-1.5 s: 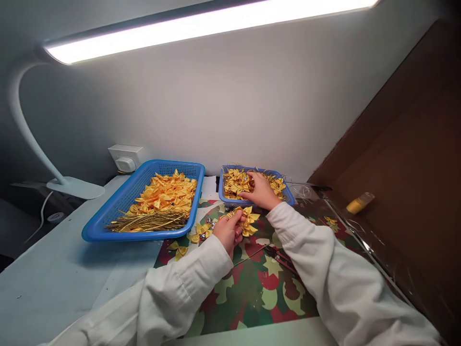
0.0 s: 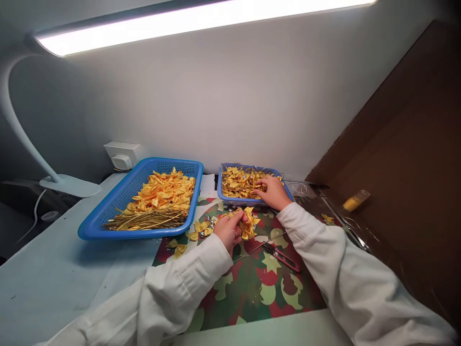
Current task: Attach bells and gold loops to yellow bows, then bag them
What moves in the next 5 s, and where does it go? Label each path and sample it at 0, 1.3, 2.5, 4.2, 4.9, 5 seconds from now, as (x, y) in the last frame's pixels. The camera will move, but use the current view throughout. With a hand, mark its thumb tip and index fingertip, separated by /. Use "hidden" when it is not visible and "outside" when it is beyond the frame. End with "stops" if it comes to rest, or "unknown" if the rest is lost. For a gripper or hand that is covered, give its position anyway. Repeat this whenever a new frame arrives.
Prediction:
bunch of yellow bows with bells and gold loops: (248, 224) (248, 224) (248, 222) (249, 223) (245, 217) (244, 214)
right hand: (256, 187)/(256, 183) (256, 166)/(259, 167) (249, 216)/(254, 219) unknown

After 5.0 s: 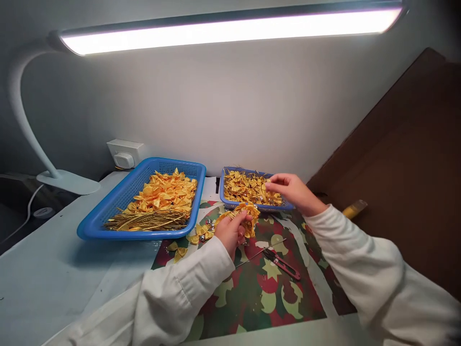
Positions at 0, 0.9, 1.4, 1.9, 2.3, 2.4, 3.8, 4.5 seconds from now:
bunch of yellow bows with bells and gold loops: (247, 219) (255, 235) (248, 226) (247, 230) (248, 223) (247, 220) (247, 224) (249, 226)
left hand: (250, 208)/(249, 219) (254, 221)/(251, 232) (240, 211)/(240, 220) (255, 216)/(247, 226) (244, 212)/(245, 218) (240, 209)/(243, 217) (243, 208)/(236, 222) (243, 212)/(241, 223)
right hand: (262, 187)/(265, 190) (258, 192)/(257, 193) (252, 187)/(253, 190) (252, 231)/(248, 233) (249, 196)/(251, 195) (248, 194)/(250, 196) (249, 180)/(251, 184) (258, 174)/(259, 179)

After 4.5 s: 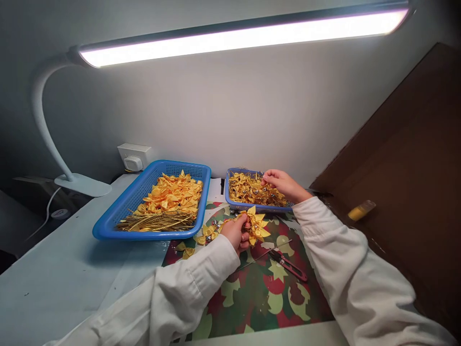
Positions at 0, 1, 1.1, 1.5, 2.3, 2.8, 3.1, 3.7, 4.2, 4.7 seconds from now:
bunch of yellow bows with bells and gold loops: (255, 227) (256, 228) (255, 228) (255, 227) (262, 236) (266, 239) (264, 239) (267, 243) (264, 238) (264, 240)
left hand: (249, 212)/(247, 223) (251, 212)/(247, 224) (249, 213)/(247, 224) (250, 211)/(247, 224) (264, 221)/(257, 229) (273, 230)/(264, 232) (275, 234)/(268, 231) (276, 239)/(267, 242) (271, 229)/(262, 233) (274, 239)/(266, 234)
right hand: (263, 175)/(265, 180) (257, 189)/(259, 188) (256, 192)/(258, 192) (267, 182)/(266, 183) (272, 226)/(258, 226) (273, 229)/(265, 228) (275, 229)/(271, 227) (269, 230)/(263, 225) (266, 232)/(262, 220) (267, 241)/(262, 219)

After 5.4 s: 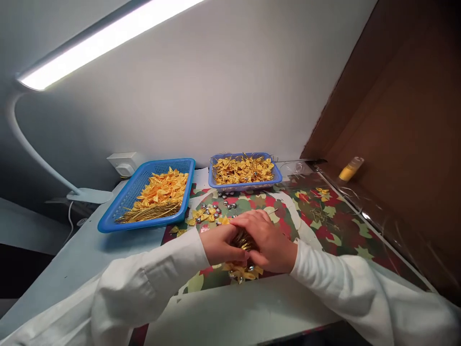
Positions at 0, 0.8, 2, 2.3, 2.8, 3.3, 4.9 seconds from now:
bunch of yellow bows with bells and gold loops: (243, 258) (232, 272) (205, 246) (201, 252) (205, 253) (203, 255) (214, 229)
left hand: (249, 261)/(249, 253) (244, 277)/(226, 276) (201, 230)/(194, 252) (196, 236)/(192, 257) (198, 237)/(194, 257) (197, 237)/(192, 259) (222, 219)/(220, 229)
right hand: (248, 251)/(229, 226) (236, 270)/(234, 257) (253, 176)/(251, 176) (249, 179)/(250, 180) (253, 174)/(251, 176) (255, 158)/(254, 160) (218, 235)/(215, 237)

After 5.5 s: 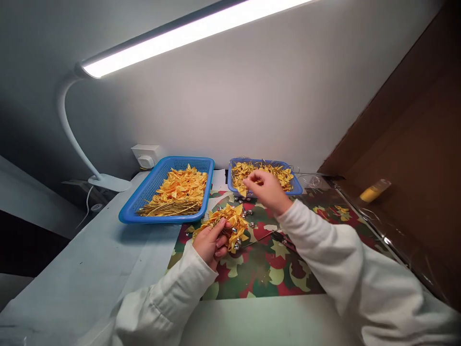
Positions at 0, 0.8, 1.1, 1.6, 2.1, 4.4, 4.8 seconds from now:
bunch of yellow bows with bells and gold loops: (228, 227) (166, 305) (164, 314) (192, 282) (232, 274) (233, 270) (231, 270)
thin dark wire: (262, 237) (262, 237) (256, 241) (225, 241) (243, 267) (271, 243) (271, 245)
left hand: (232, 217)/(229, 226) (182, 304)/(164, 305) (149, 315)/(148, 323) (183, 280)/(175, 284) (236, 262)/(220, 262) (232, 252)/(221, 257) (232, 264)/(228, 266)
right hand: (241, 185)/(245, 192) (252, 260)/(250, 254) (210, 245)/(213, 238) (229, 248)/(222, 243) (246, 277)/(244, 286) (243, 267)/(242, 275) (243, 266)/(242, 275)

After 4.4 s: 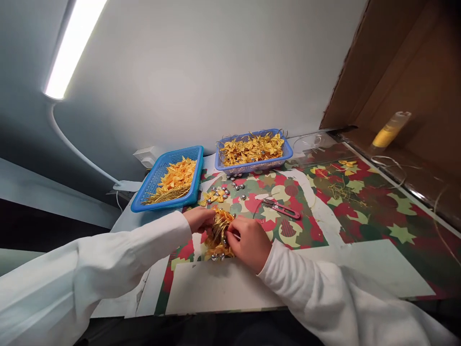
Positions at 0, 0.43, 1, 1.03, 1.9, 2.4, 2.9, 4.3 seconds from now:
bunch of yellow bows with bells and gold loops: (220, 235) (219, 236) (219, 237) (219, 237) (219, 236) (222, 238) (218, 240) (238, 212)
thin dark wire: (256, 210) (255, 211) (255, 209) (255, 209) (254, 209) (234, 225) (241, 229) (249, 164)
left hand: (218, 222)/(207, 227) (217, 231)/(217, 234) (220, 234)/(217, 234) (220, 234)/(217, 234) (208, 221)/(204, 228) (204, 213)/(202, 216) (195, 216)/(186, 220) (241, 182)/(241, 187)
right hand: (230, 233)/(229, 239) (230, 232)/(230, 239) (230, 232)/(231, 239) (230, 232)/(231, 239) (230, 231)/(230, 235) (239, 230)/(243, 238) (253, 224)/(265, 233) (266, 148)/(271, 152)

